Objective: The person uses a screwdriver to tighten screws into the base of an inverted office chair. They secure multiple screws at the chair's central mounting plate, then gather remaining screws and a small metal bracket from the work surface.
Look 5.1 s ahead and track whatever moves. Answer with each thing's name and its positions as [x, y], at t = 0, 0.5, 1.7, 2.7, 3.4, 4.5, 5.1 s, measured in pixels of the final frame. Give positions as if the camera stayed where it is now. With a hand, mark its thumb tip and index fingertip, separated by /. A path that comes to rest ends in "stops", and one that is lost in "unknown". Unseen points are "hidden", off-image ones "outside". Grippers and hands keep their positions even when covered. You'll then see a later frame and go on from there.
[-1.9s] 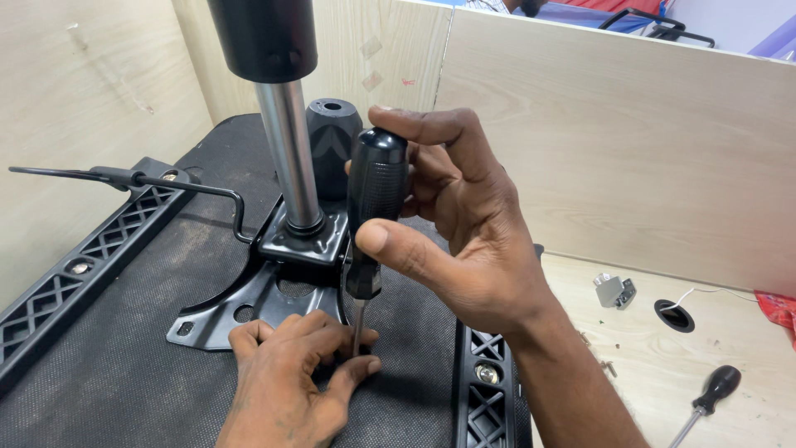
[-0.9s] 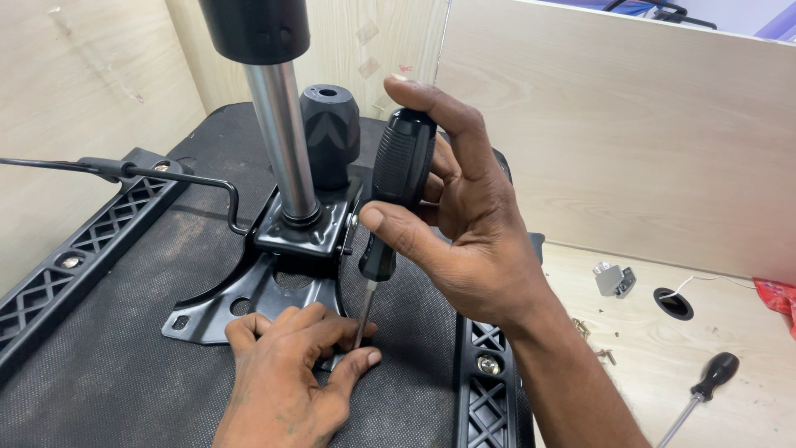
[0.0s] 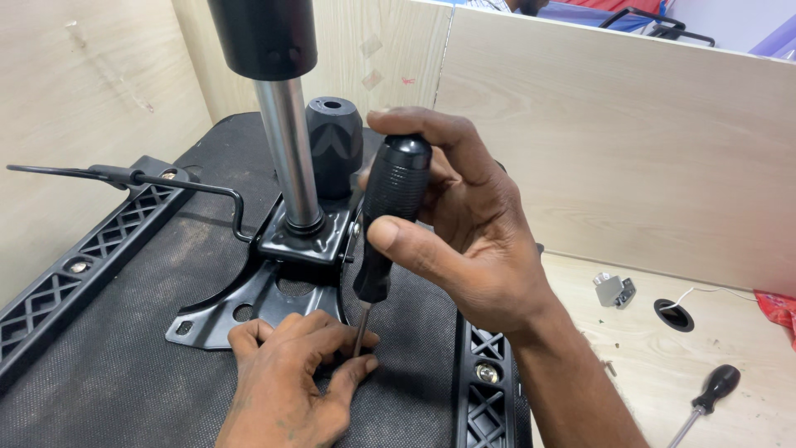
right hand: [369, 237]/[384, 126] [365, 250]/[383, 121] [404, 253]/[391, 104] [380, 248]/[388, 120] [392, 239]/[391, 114] [353, 252]/[391, 124] [361, 245]/[369, 138]

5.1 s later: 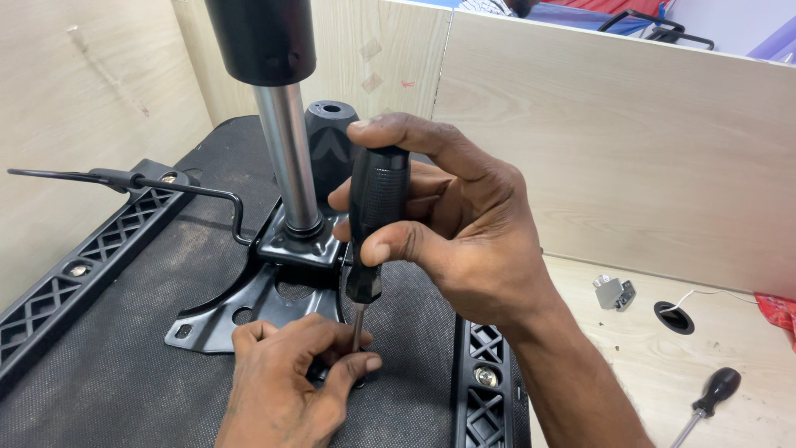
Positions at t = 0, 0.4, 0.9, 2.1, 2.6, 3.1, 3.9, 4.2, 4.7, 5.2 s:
large black-handled screwdriver: [372, 243] [388, 248] [342, 279] [365, 264] [380, 257] [388, 251] [423, 210] [515, 164] [510, 162] [537, 157]
short metal screw: hidden hidden hidden hidden hidden hidden hidden [441, 230] [440, 236] [422, 266]
left hand: [373, 367]/[364, 356] [351, 369]/[358, 364] [354, 370]/[352, 370] [345, 379]/[360, 373] [335, 374]/[359, 366] [334, 381]/[353, 376] [379, 352]/[367, 323] [379, 359]/[365, 318] [382, 357]/[371, 331] [438, 288]/[401, 223]
right hand: [353, 249]/[359, 141] [341, 218]/[383, 153] [341, 292]/[310, 170] [369, 287]/[362, 149] [341, 273]/[371, 164] [451, 136]/[384, 236] [492, 153]/[413, 155] [540, 121]/[514, 109] [538, 135]/[514, 125] [628, 112]/[554, 106]

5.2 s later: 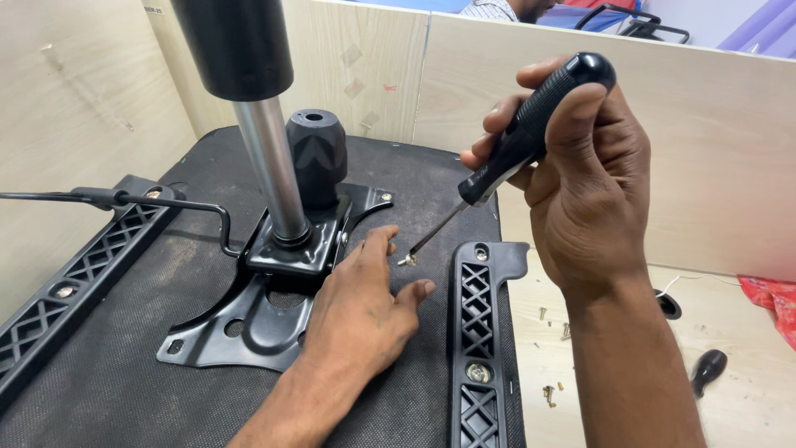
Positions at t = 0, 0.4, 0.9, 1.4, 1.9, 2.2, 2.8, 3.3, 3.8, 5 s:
large black-handled screwdriver: [510, 152] [511, 163] [506, 172] [514, 178] [454, 175] [449, 189] [261, 196] [154, 165] [106, 162] [137, 206]
short metal screw: [407, 260] [402, 272] [403, 286] [405, 296] [392, 307] [375, 309] [244, 329] [152, 298] [136, 293] [149, 327]
left hand: [428, 283]/[390, 222] [413, 279]/[415, 283] [409, 293]/[422, 298] [407, 301]/[427, 295] [415, 323]/[410, 311] [395, 328]/[395, 314] [246, 361]/[252, 347] [144, 328]/[165, 294] [103, 302]/[140, 271] [118, 335]/[142, 316]
right hand: [588, 106]/[525, 102] [602, 109]/[525, 105] [556, 140]/[507, 101] [502, 172]/[519, 99] [414, 191]/[427, 158] [398, 220]/[415, 180] [204, 244]/[221, 224] [104, 220]/[111, 198] [68, 220]/[71, 201] [102, 270]/[108, 246]

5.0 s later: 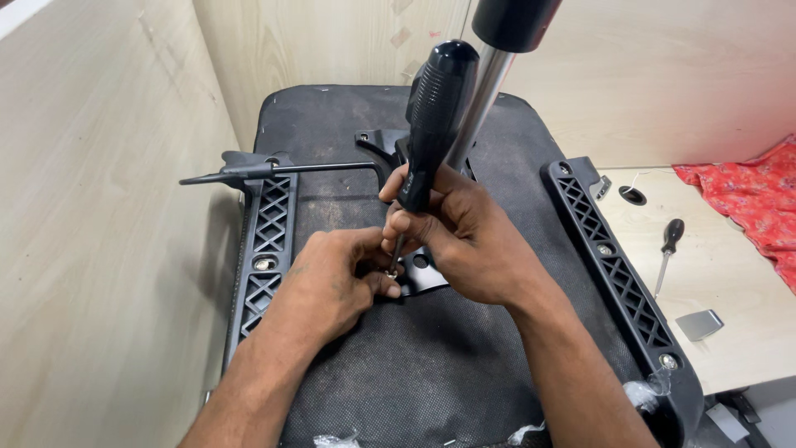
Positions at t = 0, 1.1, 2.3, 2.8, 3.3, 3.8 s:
large black-handled screwdriver: [424, 156] [454, 169] [440, 165] [417, 167] [425, 152] [418, 168]
left hand: [396, 279]/[402, 260] [396, 288]/[379, 275] [406, 284]/[386, 269] [402, 263]/[393, 249] [404, 264]/[395, 253] [407, 275]/[393, 262]
right hand: [397, 219]/[388, 199] [401, 231]/[404, 207] [394, 232]/[400, 208] [388, 238]/[398, 208] [405, 191]/[393, 135] [364, 211]/[403, 154]

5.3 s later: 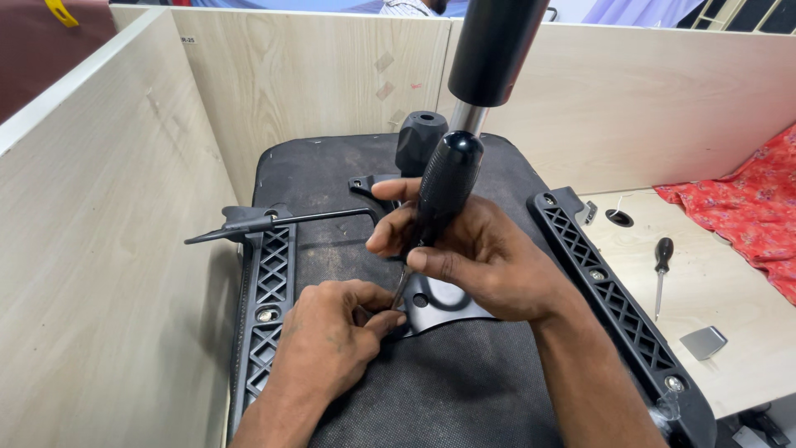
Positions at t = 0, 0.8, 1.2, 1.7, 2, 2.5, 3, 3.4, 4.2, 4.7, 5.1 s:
large black-handled screwdriver: [437, 212] [431, 210] [418, 213] [409, 204] [410, 212] [422, 205] [426, 204] [419, 202] [426, 204] [433, 205] [437, 206]
left hand: [406, 316]/[396, 300] [407, 312]/[398, 298] [416, 303]/[414, 282] [404, 307]/[406, 290] [416, 301]/[406, 290] [411, 300]/[407, 288] [411, 299]/[414, 285] [405, 299]/[405, 289] [409, 303]/[406, 288] [412, 306]/[405, 299] [407, 305]/[409, 295]
right hand: [405, 261]/[378, 192] [403, 263]/[382, 209] [405, 267]/[391, 235] [402, 255]/[379, 196] [397, 265]/[381, 233] [401, 267]/[395, 225] [405, 258]/[404, 224] [413, 247]/[401, 196] [393, 267]/[403, 229] [415, 256]/[400, 215] [384, 252]/[413, 236]

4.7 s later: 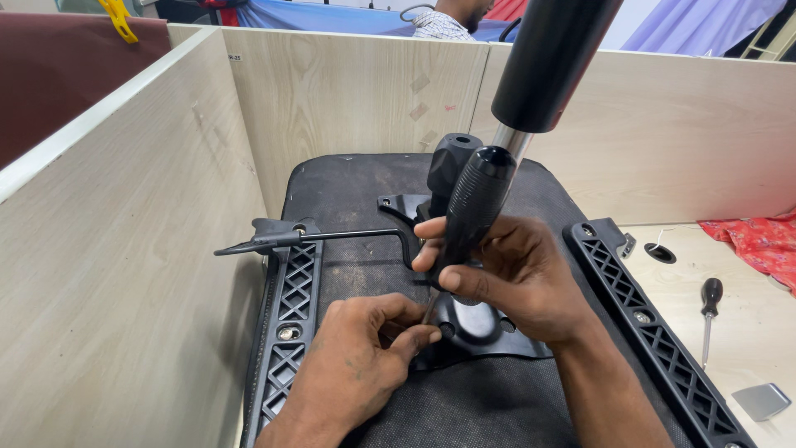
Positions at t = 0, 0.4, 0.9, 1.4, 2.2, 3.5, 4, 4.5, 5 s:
large black-handled screwdriver: [465, 230] [468, 231] [456, 230] [460, 234] [454, 239] [467, 231] [470, 241] [468, 238] [480, 241]
left hand: [438, 333]/[430, 325] [432, 332]/[435, 321] [432, 336]/[430, 324] [434, 343]/[429, 327] [442, 347]/[425, 329] [439, 357]/[419, 340] [427, 348]/[423, 330] [430, 363]/[423, 337] [432, 354]/[423, 341]
right hand: [445, 282]/[430, 238] [411, 275]/[442, 260] [445, 286]/[425, 230] [419, 285]/[438, 255] [424, 294]/[424, 243] [428, 278]/[443, 251] [436, 296]/[425, 257] [415, 287]/[433, 271] [459, 293]/[438, 245]

